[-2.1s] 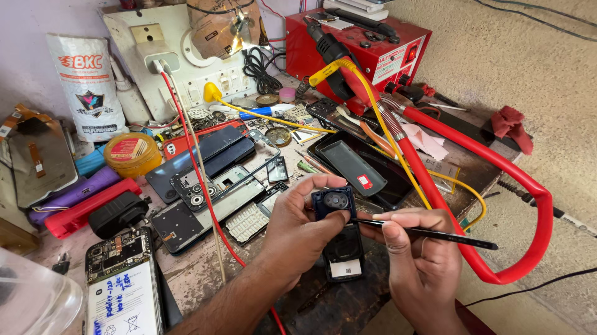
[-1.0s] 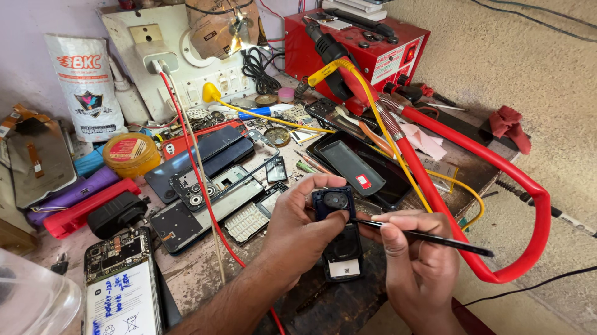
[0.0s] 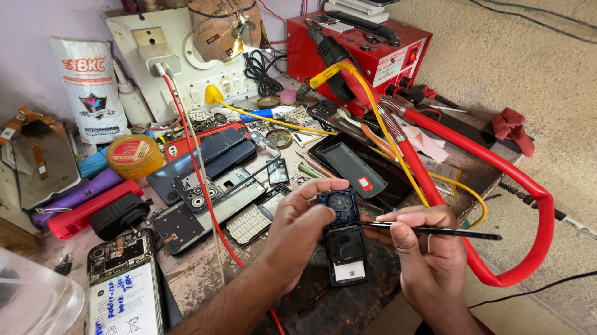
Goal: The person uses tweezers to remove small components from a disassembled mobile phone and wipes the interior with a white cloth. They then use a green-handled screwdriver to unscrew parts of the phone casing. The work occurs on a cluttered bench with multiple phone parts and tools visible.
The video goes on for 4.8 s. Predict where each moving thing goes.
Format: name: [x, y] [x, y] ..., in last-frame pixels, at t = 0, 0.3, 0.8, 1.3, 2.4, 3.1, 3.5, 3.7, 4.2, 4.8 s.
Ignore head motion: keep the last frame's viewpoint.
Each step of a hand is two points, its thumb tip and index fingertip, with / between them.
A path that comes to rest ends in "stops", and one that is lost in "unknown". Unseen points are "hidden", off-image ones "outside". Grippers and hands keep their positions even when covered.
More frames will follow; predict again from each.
black metal tweezers: [429, 230] [412, 216] [380, 187] [368, 190] [383, 183] [401, 188] [336, 180] [317, 181] [320, 178] [339, 174]
left hand: [333, 210]/[347, 186] [295, 172]/[340, 184] [281, 171]/[330, 176] [283, 170]/[334, 181] [319, 204]/[342, 183] [322, 211]/[339, 180] [334, 220]/[304, 166] [334, 220]/[284, 171] [337, 223]/[291, 166] [331, 205]/[324, 186]
right hand: [398, 228]/[402, 217] [383, 221]/[390, 208] [352, 195]/[357, 187] [340, 197]/[346, 187] [365, 181]/[367, 182] [376, 190]/[386, 181] [330, 195]/[316, 179] [311, 204]/[306, 185] [315, 199]/[308, 184] [329, 194]/[338, 184]

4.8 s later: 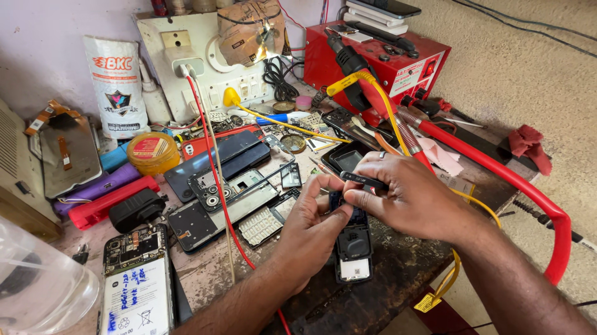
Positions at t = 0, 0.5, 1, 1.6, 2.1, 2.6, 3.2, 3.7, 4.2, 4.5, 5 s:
black metal tweezers: [359, 181] [369, 177] [448, 177] [409, 207] [407, 205] [396, 193] [391, 182] [395, 183] [397, 193] [407, 196] [414, 180]
left hand: [349, 211]/[343, 192] [346, 204]/[343, 196] [343, 205]/[341, 206] [341, 200]/[340, 201] [344, 204]/[344, 202] [340, 218]/[346, 192] [345, 224]/[349, 194] [349, 222]/[350, 195] [340, 207]/[346, 199] [336, 209]/[342, 198] [337, 203]/[344, 199]
right hand: [349, 200]/[358, 191] [351, 195]/[358, 190] [460, 162]/[413, 169] [393, 210]/[391, 196] [387, 206]/[386, 195] [387, 194]/[388, 188] [378, 186]/[386, 177] [384, 184]/[392, 177] [381, 195]/[395, 187] [394, 196]/[405, 188] [382, 193]/[382, 186]

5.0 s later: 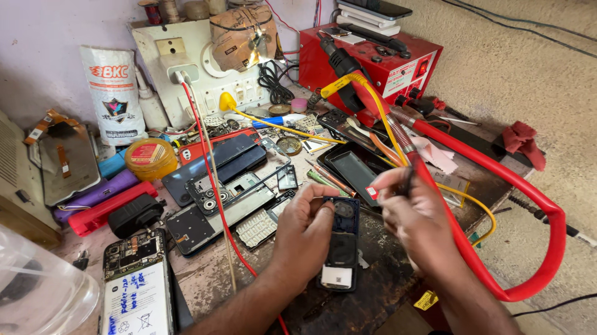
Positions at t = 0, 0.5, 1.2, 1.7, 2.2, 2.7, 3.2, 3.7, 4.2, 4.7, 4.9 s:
dark blue opened phone body: [340, 244] [350, 240] [360, 241] [361, 242] [364, 242] [364, 243] [364, 244] [362, 246] [364, 248] stops
black metal tweezers: [408, 180] [399, 185] [414, 186] [414, 186] [389, 189] stops
left hand: [332, 205]/[339, 201] [338, 210]/[351, 191] [344, 226]/[350, 189] [341, 230]/[351, 191] [344, 229]/[355, 188] [345, 227]/[356, 190] [342, 229]/[352, 192] [343, 231]/[355, 192] [344, 233]/[355, 193] [349, 227]/[356, 194] [351, 227]/[356, 197]
right hand: [377, 193]/[377, 187] [360, 204]/[364, 195] [367, 207]/[375, 197] [366, 207]/[375, 197] [353, 211]/[361, 197] [354, 208]/[358, 196] [354, 209]/[360, 197] [353, 210]/[358, 199] [354, 211]/[357, 201] [359, 214]/[359, 200] [359, 211]/[360, 202]

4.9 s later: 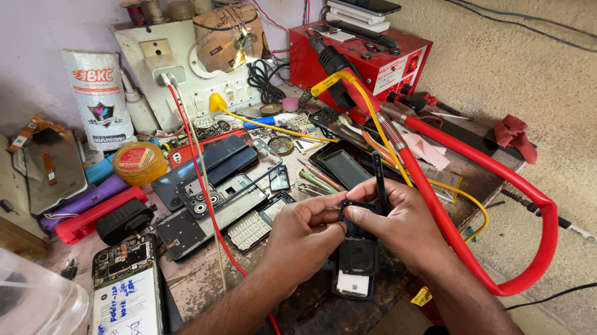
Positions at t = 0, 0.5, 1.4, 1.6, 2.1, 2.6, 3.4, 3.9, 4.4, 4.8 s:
dark blue opened phone body: [356, 250] [352, 248] [352, 248] [353, 248] [347, 249] [346, 250] [343, 248] [343, 248] [347, 244] [347, 238]
black metal tweezers: [382, 185] [435, 174] [411, 203] [410, 204] [405, 216] [408, 213] [404, 215] [405, 217] [400, 206] [403, 216]
left hand: [342, 227]/[347, 196] [336, 224]/[344, 196] [338, 222]/[344, 193] [338, 223]/[343, 194] [331, 220]/[340, 198] [333, 219]/[340, 196] [329, 218]/[341, 197] [329, 216]/[340, 196] [333, 213]/[341, 193] [332, 227]/[341, 184]
right hand: [350, 211]/[351, 201] [418, 167]/[398, 174] [366, 214]/[374, 201] [365, 212]/[372, 201] [358, 219]/[368, 206] [363, 215]/[371, 206] [362, 217]/[369, 207] [361, 217]/[368, 209] [361, 211]/[369, 201] [364, 221]/[369, 211]

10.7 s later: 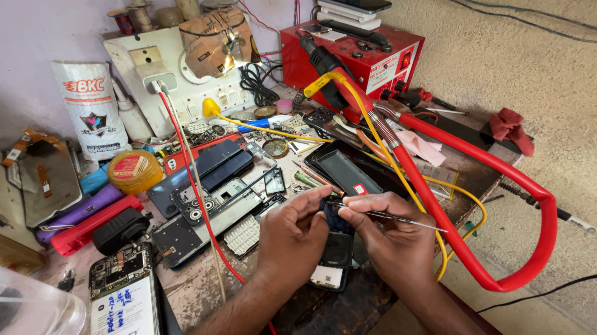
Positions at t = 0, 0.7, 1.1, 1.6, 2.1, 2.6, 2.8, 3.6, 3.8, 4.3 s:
right hand: [347, 216]/[354, 208] [349, 227]/[355, 213] [348, 227]/[351, 215] [347, 226]/[351, 215] [346, 224]/[350, 213] [345, 225]/[349, 215] [344, 224]/[349, 213] [347, 226]/[352, 216] [348, 226]/[353, 216] [356, 227]/[362, 217]

